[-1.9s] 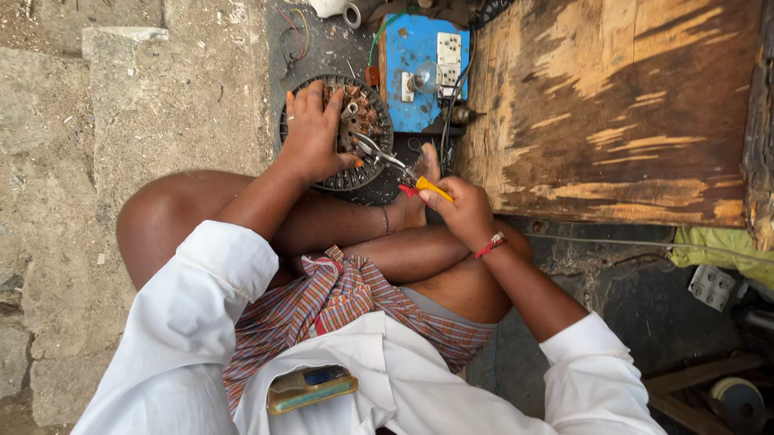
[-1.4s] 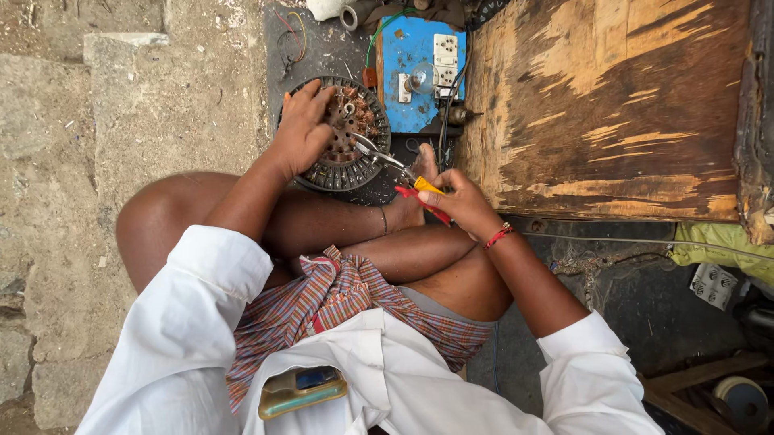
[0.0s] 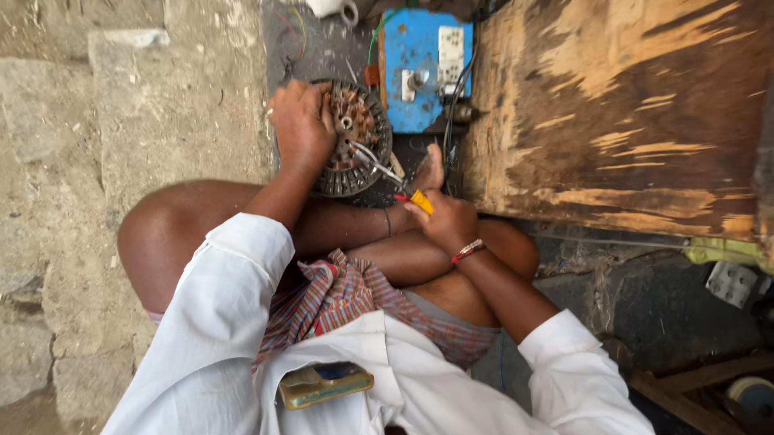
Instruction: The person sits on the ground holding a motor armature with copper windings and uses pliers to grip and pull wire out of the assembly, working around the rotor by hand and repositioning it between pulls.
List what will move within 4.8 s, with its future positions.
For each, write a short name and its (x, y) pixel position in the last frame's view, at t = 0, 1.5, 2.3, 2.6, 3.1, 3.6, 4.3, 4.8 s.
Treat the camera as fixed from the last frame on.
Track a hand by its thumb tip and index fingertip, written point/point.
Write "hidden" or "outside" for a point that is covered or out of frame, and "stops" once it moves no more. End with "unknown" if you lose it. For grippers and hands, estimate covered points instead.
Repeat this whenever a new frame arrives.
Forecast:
left hand: (327, 102)/(326, 93) (360, 131)/(347, 106) (357, 128)/(345, 104) (359, 127)/(344, 105) (352, 130)/(337, 101) (348, 126)/(331, 95) (350, 124)/(338, 89) (365, 157)/(338, 90)
right hand: (406, 205)/(426, 201) (424, 221)/(433, 219) (421, 208)/(433, 201) (419, 203)/(448, 193) (407, 208)/(430, 200) (401, 208)/(419, 202) (402, 206)/(420, 201) (410, 204)/(432, 196)

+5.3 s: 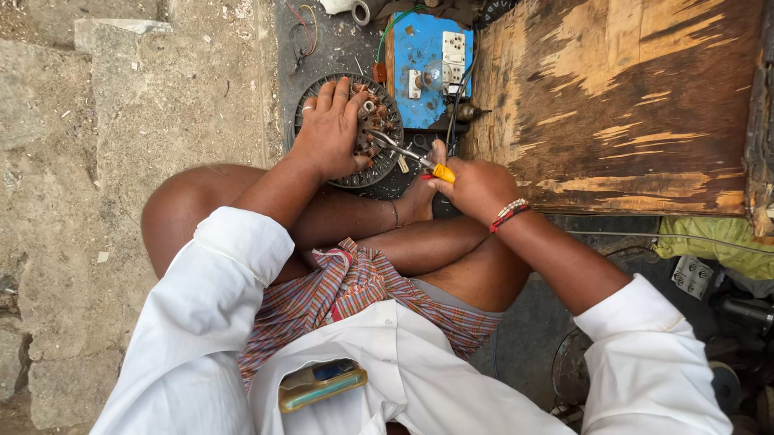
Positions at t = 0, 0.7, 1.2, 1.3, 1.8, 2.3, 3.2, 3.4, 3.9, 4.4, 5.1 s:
pliers with yellow and red handles: (426, 162) (434, 139) (427, 171) (425, 172) (424, 168) (428, 168) (413, 180) (416, 175) (421, 171) (431, 156) (434, 124)
left hand: (364, 164)/(360, 89) (376, 165)/(371, 94) (369, 165)/(370, 94) (369, 165)/(370, 94) (369, 165)/(372, 94) (368, 162)/(367, 94) (369, 159)/(361, 92) (370, 157)/(361, 88) (370, 165)/(361, 96) (374, 159)/(363, 92) (382, 155)/(357, 87)
right hand: (431, 187)/(451, 177) (451, 161)/(473, 145) (430, 190)/(442, 188) (428, 193)/(442, 190) (424, 188)/(433, 192) (431, 190)/(431, 176) (408, 194)/(426, 194) (409, 188)/(423, 183) (419, 187)/(427, 175) (434, 172)/(440, 150) (463, 127)/(463, 122)

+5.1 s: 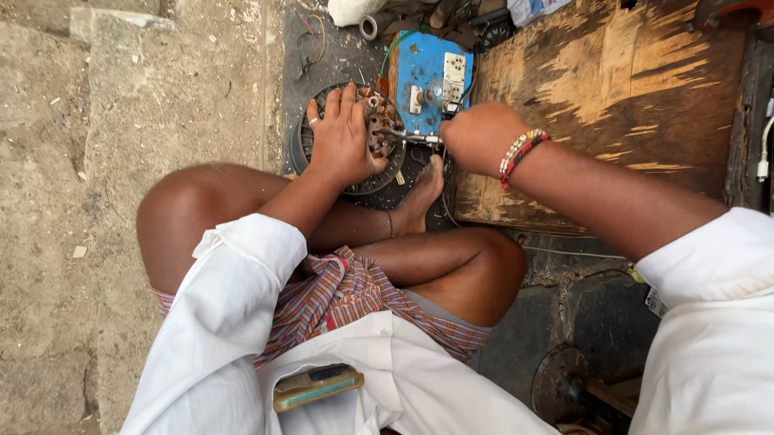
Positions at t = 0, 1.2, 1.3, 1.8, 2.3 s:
pliers with yellow and red handles: (433, 140) (425, 177) stops
right hand: (462, 145)/(461, 140) (442, 204)/(445, 194) (442, 206)/(441, 193) (440, 196)/(440, 192) (441, 204)/(450, 196)

